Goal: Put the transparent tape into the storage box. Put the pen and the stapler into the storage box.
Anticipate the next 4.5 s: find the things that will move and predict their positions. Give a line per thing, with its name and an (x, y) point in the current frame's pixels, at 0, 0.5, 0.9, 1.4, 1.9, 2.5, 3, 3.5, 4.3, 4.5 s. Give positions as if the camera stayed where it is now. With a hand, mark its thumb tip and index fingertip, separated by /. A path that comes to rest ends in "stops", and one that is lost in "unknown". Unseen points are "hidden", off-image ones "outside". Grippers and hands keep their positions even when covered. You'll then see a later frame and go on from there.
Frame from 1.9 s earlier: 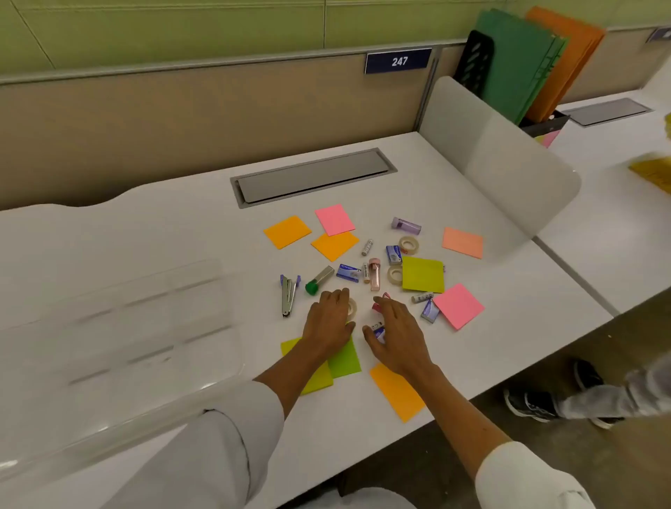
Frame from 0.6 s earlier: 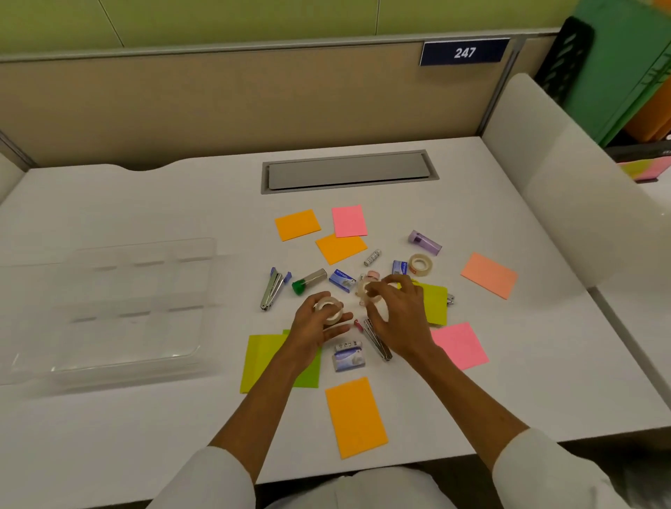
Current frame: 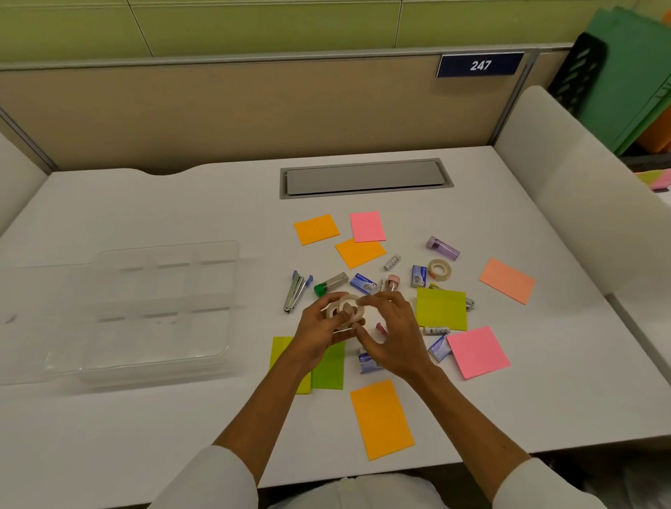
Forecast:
transparent tape roll: (338, 313) (351, 306) (356, 303) (349, 301) (333, 305) (245, 295) (146, 297) (114, 280) (116, 297) (116, 297)
transparent tape roll: (350, 310) (362, 303) (367, 300) (360, 298) (338, 303) (250, 292) (151, 295) (115, 278) (121, 294) (121, 294)
transparent tape roll: (439, 270) (439, 269) (436, 265) (401, 269) (344, 301) (258, 288) (161, 293) (118, 275) (124, 291) (124, 291)
left hand: (353, 309)/(350, 297) (364, 306)/(357, 293) (369, 303)/(364, 292) (357, 299)/(356, 291) (333, 301)/(334, 293) (250, 295)/(246, 285) (147, 295)/(134, 288) (98, 326)/(52, 298) (162, 301)/(139, 271) (231, 297)/(213, 268)
right hand: (361, 321)/(366, 299) (436, 282)/(444, 269) (436, 270)/(437, 269) (397, 284)/(406, 269) (338, 312)/(348, 287) (244, 313)/(255, 271) (125, 322)/(126, 283) (98, 296)/(97, 265) (198, 231)/(190, 244) (280, 243)/(258, 256)

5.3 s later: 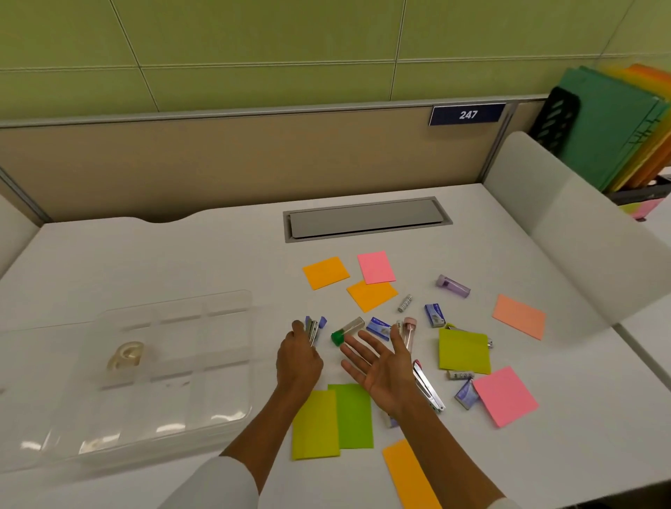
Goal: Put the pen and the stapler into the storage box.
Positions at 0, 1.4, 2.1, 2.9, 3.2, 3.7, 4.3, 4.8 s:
blue-tipped metal stapler: (313, 331) (406, 352) (484, 369) (486, 379) (493, 384) (506, 377) (508, 371) (500, 367)
pink-tipped metal stapler: (428, 386) hidden (433, 400) (473, 373) (485, 381) (500, 376) (502, 369) (494, 366)
yellow-tipped metal stapler: hidden hidden hidden hidden hidden hidden (472, 334) (464, 316)
left hand: (312, 348)/(303, 330) (361, 341)/(348, 322) (446, 382)/(411, 350) (491, 357)/(466, 347) (489, 335)/(471, 330) (446, 324)/(451, 315) (464, 343)/(465, 329) (461, 325)/(453, 312)
right hand: (385, 327)/(354, 337) (437, 327)/(395, 333) (527, 348)/(472, 346) (519, 346)/(462, 350) (519, 344)/(467, 347) (535, 340)/(480, 343) (539, 337)/(482, 337) (532, 333)/(478, 336)

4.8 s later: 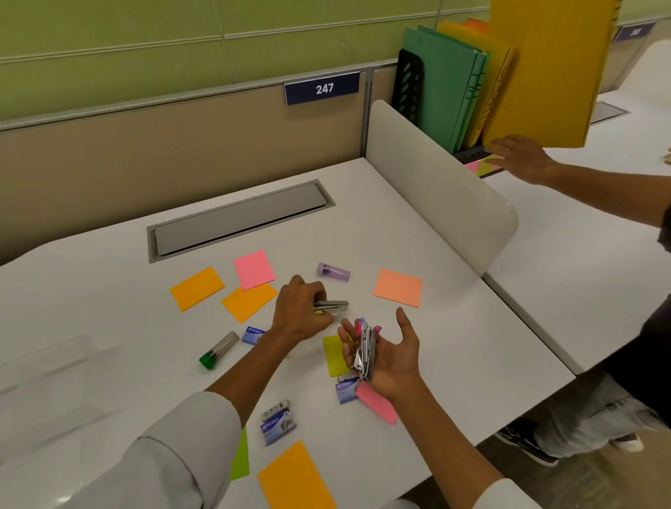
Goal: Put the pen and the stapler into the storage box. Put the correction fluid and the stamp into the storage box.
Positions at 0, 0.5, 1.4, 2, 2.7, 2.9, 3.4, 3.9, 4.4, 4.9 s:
blue-tipped metal stapler: (368, 351) (325, 365) (267, 398) (140, 405) outside outside (6, 405) stops
pink-tipped metal stapler: (362, 351) (317, 365) (254, 401) (124, 419) outside outside outside stops
yellow-tipped metal stapler: (329, 306) (286, 332) (243, 406) (117, 413) outside outside outside stops
left hand: (332, 315)/(323, 303) (288, 321)/(271, 316) (239, 332)/(224, 361) (64, 404)/(40, 392) outside outside outside outside (156, 410)/(145, 387) (221, 363)/(203, 343)
right hand: (390, 309)/(349, 323) (336, 318)/(299, 338) (250, 354)/(224, 379) (88, 424)/(107, 402) outside outside outside (72, 351)/(81, 356) (214, 339)/(211, 356) (271, 340)/(261, 360)

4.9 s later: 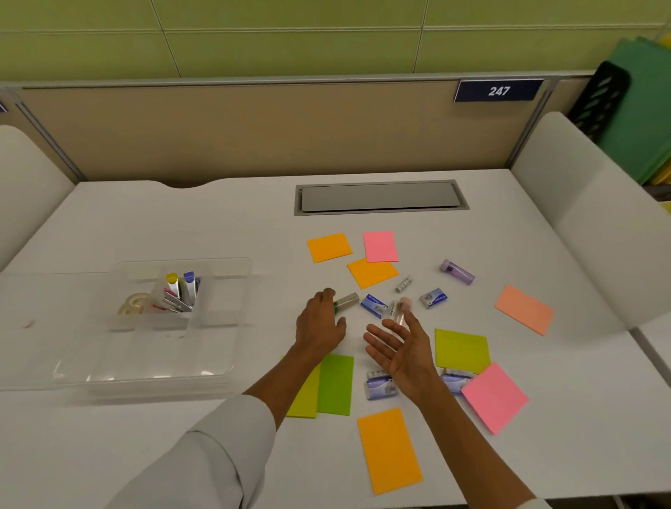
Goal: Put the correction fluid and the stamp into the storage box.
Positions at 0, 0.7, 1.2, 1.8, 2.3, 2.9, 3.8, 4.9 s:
green-capped tube: (344, 303) (375, 320) (405, 336) (432, 333) (434, 322) (456, 318) (447, 309) (254, 284)
pink-capped tube: (402, 311) (402, 311) (402, 311) (410, 314) (418, 317) (442, 322) (434, 313) (245, 296)
purple tube: (457, 272) (457, 272) (457, 272) (457, 272) (457, 272) (457, 272) (429, 269) (232, 303)
left hand: (345, 316)/(334, 294) (379, 309)/(372, 321) (399, 304)/(389, 302) (410, 333)/(419, 299) (431, 344)/(433, 287) (432, 278)/(439, 256) (417, 260)/(428, 253) (206, 336)/(188, 295)
right hand: (399, 311)/(379, 326) (414, 310)/(383, 320) (411, 334)/(402, 327) (440, 329)/(433, 322) (438, 309)/(418, 303) (465, 308)/(438, 303) (450, 293)/(425, 292) (231, 287)/(236, 287)

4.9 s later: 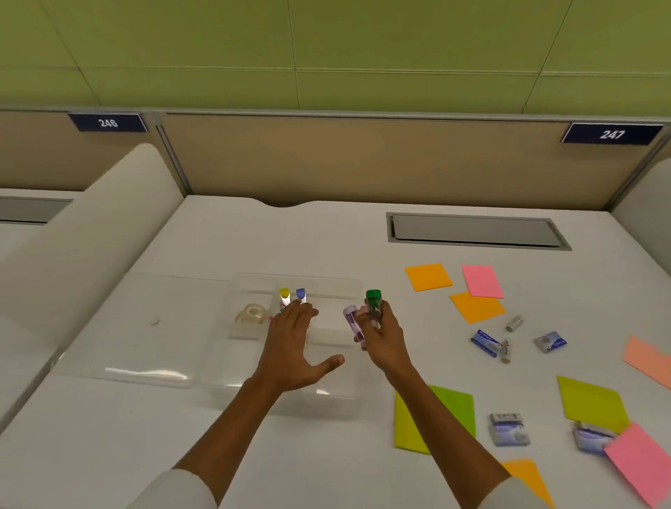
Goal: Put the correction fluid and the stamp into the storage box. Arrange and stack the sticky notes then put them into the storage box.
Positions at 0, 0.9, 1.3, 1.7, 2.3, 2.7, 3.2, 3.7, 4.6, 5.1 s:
green-capped tube: (374, 307) (330, 310) (337, 316) stops
pink-capped tube: (366, 319) (354, 317) stops
purple tube: (354, 324) (322, 308) (326, 314) stops
yellow rectangular sticky note pad: (410, 424) (410, 424) (410, 424) (410, 424) (424, 414) (421, 416) (426, 401) (420, 378) (418, 361) (428, 359)
green rectangular sticky note pad: (456, 412) (456, 412) (456, 412) (456, 412) (456, 412) (454, 421) (454, 423) (454, 423) (478, 399) (463, 374)
left hand: (341, 356)/(317, 312) (312, 370)/(286, 320) (312, 368)/(289, 322) (341, 366)/(312, 321) (447, 458)/(428, 379) (434, 456)/(430, 379) (453, 446)/(428, 356) (407, 386)/(408, 381) (399, 366)/(406, 359) (422, 365)/(437, 364)
right hand: (360, 309)/(362, 309) (315, 310)/(330, 300) (324, 323)/(336, 305) (379, 352)/(391, 333) (484, 415)/(485, 400) (464, 415)/(463, 397) (439, 405)/(441, 390) (465, 399)/(471, 390) (494, 374)/(494, 364) (477, 345)/(483, 335)

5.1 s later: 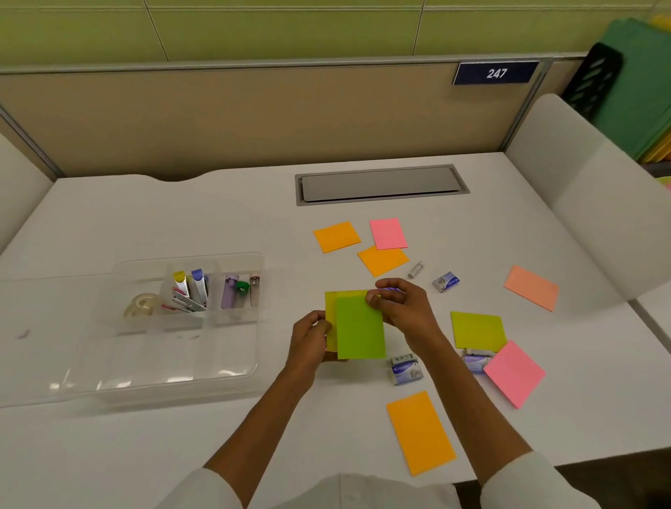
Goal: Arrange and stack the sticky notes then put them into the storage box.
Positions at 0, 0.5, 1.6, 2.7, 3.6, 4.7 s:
green rectangular sticky note pad: (360, 327) (360, 329) (370, 355) (376, 323) (435, 336) (432, 311)
large orange sticky note pad: (420, 432) (420, 432) (408, 428) (382, 360) (417, 361) (419, 337)
large pink sticky note pad: (514, 373) (514, 373) (514, 373) (514, 373) (513, 369) (449, 356)
left hand: (323, 326)/(336, 322) (333, 332)/(350, 331) (357, 354)/(360, 352) (363, 343)/(366, 341) (405, 346)/(404, 347) (405, 339)/(409, 331)
right hand: (369, 298)/(376, 287) (371, 302)/(381, 295) (389, 442)/(427, 381) (403, 341)/(405, 330) (492, 389)/(527, 341) (488, 325)/(503, 305)

